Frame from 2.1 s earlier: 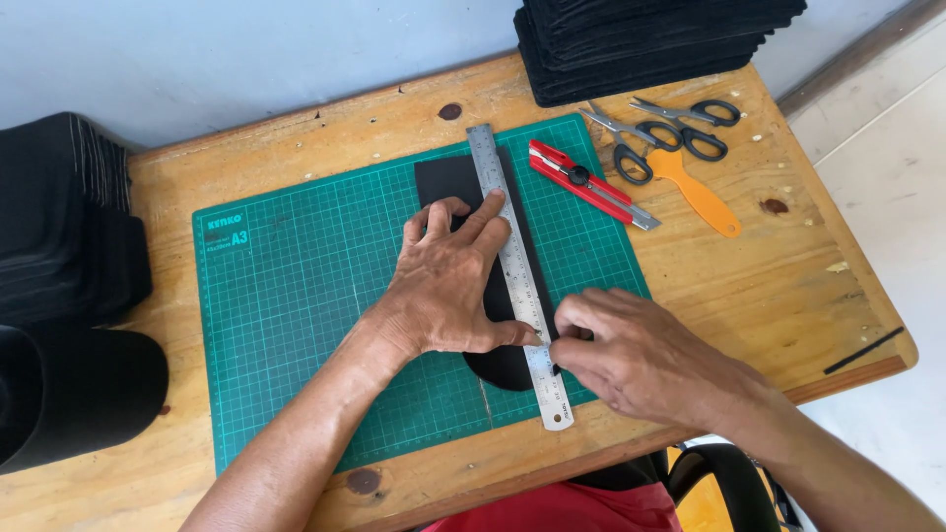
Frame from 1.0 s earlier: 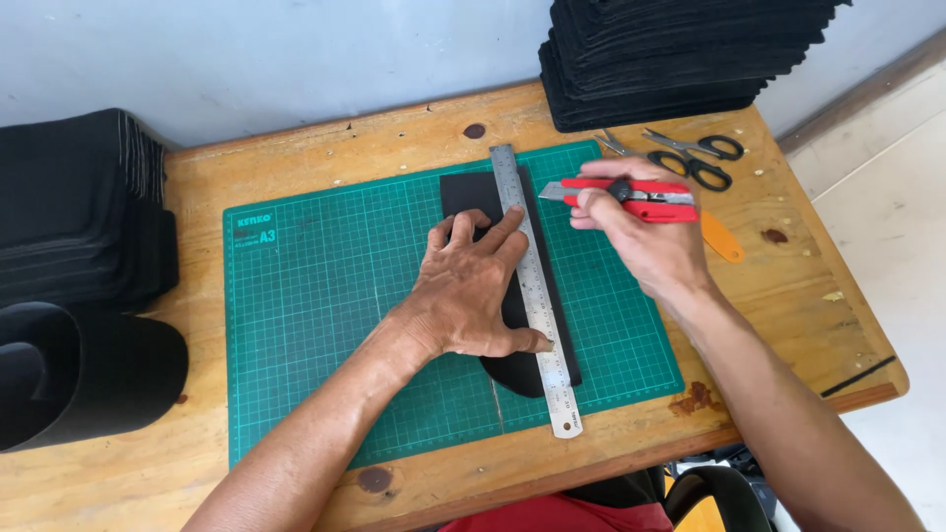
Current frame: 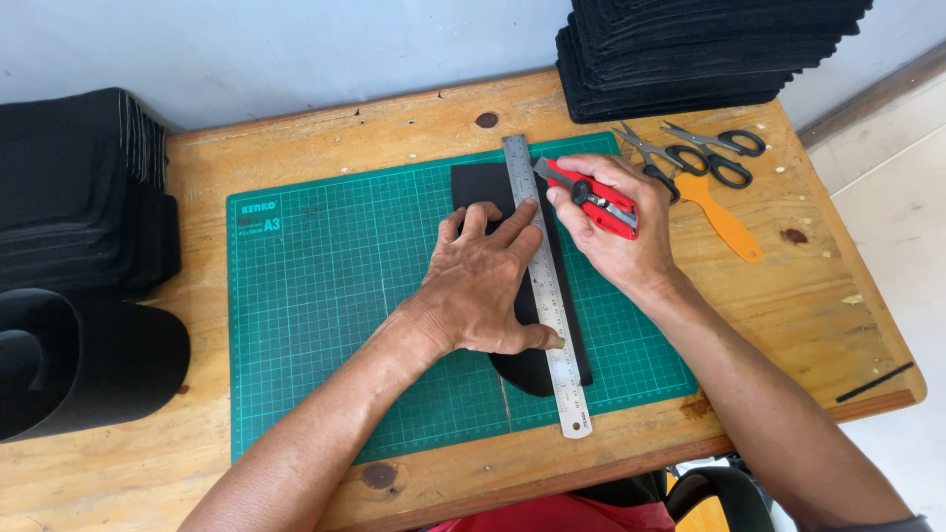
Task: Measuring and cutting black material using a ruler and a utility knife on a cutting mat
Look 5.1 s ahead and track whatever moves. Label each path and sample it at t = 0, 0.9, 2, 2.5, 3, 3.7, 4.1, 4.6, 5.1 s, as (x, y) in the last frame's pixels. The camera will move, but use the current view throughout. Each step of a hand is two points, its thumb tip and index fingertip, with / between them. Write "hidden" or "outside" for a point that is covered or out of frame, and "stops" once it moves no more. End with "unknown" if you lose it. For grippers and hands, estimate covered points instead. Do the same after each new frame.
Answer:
red utility knife: (591, 199) (578, 215) (603, 331) (617, 406) (632, 479) (612, 186) (594, 192) (595, 196) (571, 210)
left hand: (557, 342)/(531, 262) (557, 342)/(531, 258) (555, 342)/(530, 263) (559, 354)/(543, 227) (558, 356)/(541, 234) (557, 345)/(534, 255) stops
right hand: (556, 189)/(559, 164) (544, 205)/(548, 178) (570, 305)/(570, 280) (580, 376)/(587, 350) (592, 433)/(595, 411) (571, 173)/(586, 150) (554, 182)/(566, 156) (554, 183)/(564, 160) (535, 195)/(542, 170)

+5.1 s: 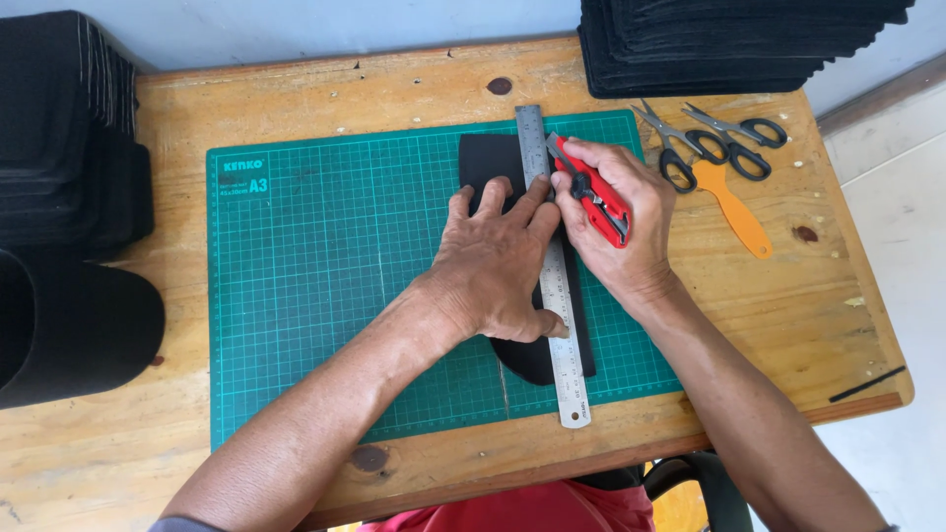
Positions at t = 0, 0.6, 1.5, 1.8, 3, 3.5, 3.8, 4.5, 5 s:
red utility knife: (591, 192) (600, 225) (604, 192) (603, 223) (618, 279) (620, 276) (607, 268) (613, 339) (623, 387)
right hand: (552, 172)/(561, 146) (563, 211)/(573, 178) (562, 175)/(574, 144) (562, 209)/(575, 177) (574, 249)/(588, 226) (575, 247)/(589, 224) (568, 242)/(582, 216) (575, 314)/(584, 281) (583, 354)/(598, 327)

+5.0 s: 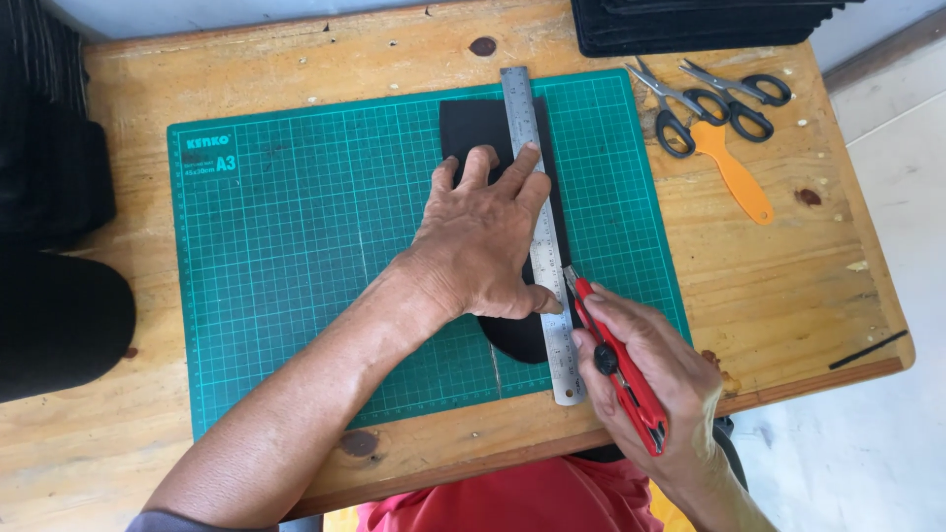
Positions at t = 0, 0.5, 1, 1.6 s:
red utility knife: (618, 362) (613, 394) (639, 474) (666, 230)
right hand: (575, 330)/(591, 301) (570, 349)/(585, 329) (601, 426)/(602, 405) (631, 198)/(619, 169)

